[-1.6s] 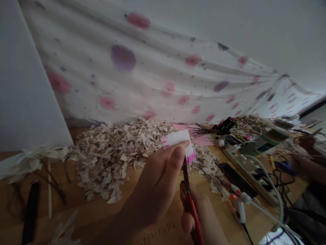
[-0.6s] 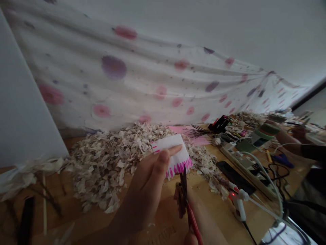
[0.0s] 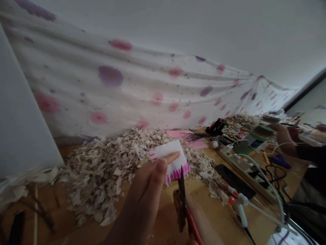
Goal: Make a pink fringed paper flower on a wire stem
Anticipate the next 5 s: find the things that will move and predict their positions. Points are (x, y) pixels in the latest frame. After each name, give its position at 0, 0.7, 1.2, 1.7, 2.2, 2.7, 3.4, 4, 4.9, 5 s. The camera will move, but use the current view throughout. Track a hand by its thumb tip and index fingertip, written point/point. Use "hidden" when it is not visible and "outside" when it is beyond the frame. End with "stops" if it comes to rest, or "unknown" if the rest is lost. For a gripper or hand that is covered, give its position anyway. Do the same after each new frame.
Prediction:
red-handled scissors: (185, 208) (184, 204) (184, 204) (184, 205) (181, 208) (188, 212) (185, 209) (186, 208) (189, 212) (191, 211)
left hand: (163, 159)/(173, 155) (166, 157)/(177, 153) (163, 156)/(174, 152) (163, 154)/(175, 153) (160, 149)/(179, 154) (159, 150)/(178, 155) (165, 156)/(179, 158) (163, 155)/(180, 156) (161, 155)/(178, 156) (163, 156)/(178, 157)
right hand: outside/(167, 195) (159, 237)/(167, 208) (165, 230)/(167, 211) (168, 214)/(167, 216) (164, 216)/(164, 210) outside/(171, 209) (166, 240)/(172, 215) (167, 213)/(181, 220) outside/(172, 202) outside/(172, 197)

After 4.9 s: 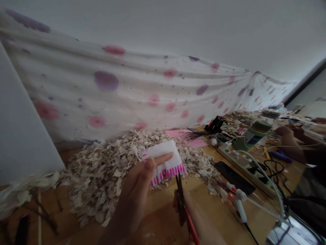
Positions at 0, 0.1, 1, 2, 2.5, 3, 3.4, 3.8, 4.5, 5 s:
white paper strip with pink-striped edge: (164, 161) (165, 162) (168, 164) (168, 163) stops
red-handled scissors: (184, 208) (186, 207) (186, 208) (186, 205) (185, 208) (188, 206) (188, 205) (187, 205) (187, 203) (186, 202)
left hand: (152, 154)/(171, 154) (155, 155)/(171, 155) (158, 157)/(174, 159) (163, 154)/(179, 155) (154, 153)/(173, 154) (160, 154)/(176, 155) (164, 156)/(178, 156) (163, 157)/(177, 156) stops
right hand: outside/(170, 200) outside/(170, 195) (185, 237)/(173, 199) (168, 216)/(172, 216) outside/(170, 205) outside/(171, 199) (166, 241)/(171, 199) outside/(170, 195) (177, 222)/(168, 209) (173, 207)/(171, 211)

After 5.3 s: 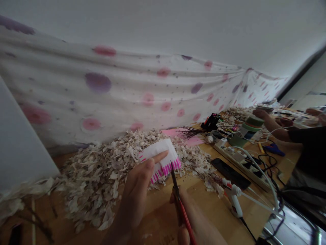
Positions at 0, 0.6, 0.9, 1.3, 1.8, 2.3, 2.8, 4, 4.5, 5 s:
left hand: (152, 156)/(167, 153) (167, 163)/(166, 156) (168, 162)/(167, 156) (167, 162)/(167, 156) (167, 161)/(167, 155) (158, 160)/(167, 155) (156, 160)/(163, 154) (164, 161)/(162, 158) stops
right hand: (157, 226)/(163, 204) (158, 233)/(164, 199) outside/(166, 195) (164, 241)/(163, 199) (159, 225)/(164, 206) (165, 207)/(172, 214) (160, 222)/(167, 209) outside/(167, 207) (155, 219)/(169, 212) (161, 202)/(166, 212)

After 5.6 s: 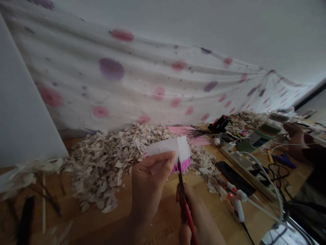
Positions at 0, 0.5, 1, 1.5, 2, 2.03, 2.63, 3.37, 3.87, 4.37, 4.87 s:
red-handled scissors: (184, 197) (185, 204) (186, 202) (186, 200) (187, 198) (187, 198) (186, 196) (187, 200) (187, 202) (186, 199) (185, 197)
left hand: (175, 156)/(173, 154) (172, 154)/(167, 151) (174, 155)/(169, 152) (175, 156)/(172, 153) (175, 156)/(172, 152) (175, 156)/(172, 152) (174, 154)/(171, 151) (170, 153)/(167, 150) stops
right hand: (163, 206)/(171, 207) outside/(169, 190) (167, 239)/(173, 190) (163, 239)/(171, 197) (158, 226)/(175, 208) (158, 225)/(175, 208) (159, 217)/(176, 210) unknown

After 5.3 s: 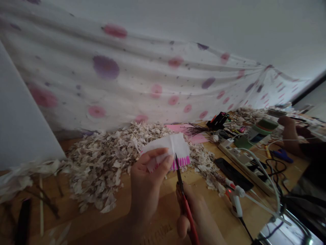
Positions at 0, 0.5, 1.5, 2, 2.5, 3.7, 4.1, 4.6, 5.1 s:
red-handled scissors: (182, 194) (182, 201) (183, 199) (182, 195) (182, 193) (181, 198) (181, 196) (181, 194) (180, 192)
right hand: (157, 212)/(174, 204) (158, 239)/(165, 192) (154, 232)/(168, 197) (171, 190)/(163, 195) (179, 184)/(171, 202) (159, 240)/(166, 192) (164, 233)/(165, 189) (159, 220)/(166, 190) (172, 190)/(164, 198)

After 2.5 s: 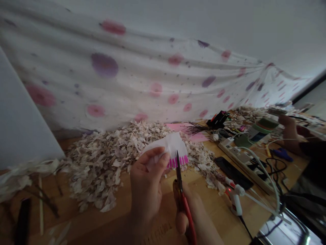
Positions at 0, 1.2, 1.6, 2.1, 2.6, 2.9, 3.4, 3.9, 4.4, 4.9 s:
red-handled scissors: (182, 192) (181, 197) (181, 196) (181, 193) (180, 191) (180, 190) (180, 199) (183, 197) (182, 195) (182, 194)
right hand: (179, 183)/(171, 202) (159, 240)/(166, 191) (163, 233)/(165, 189) (158, 219)/(166, 189) (171, 189)/(164, 197) (166, 190)/(165, 199) (154, 232)/(164, 184) (169, 241)/(166, 189) (165, 225)/(164, 186) (171, 184)/(161, 196)

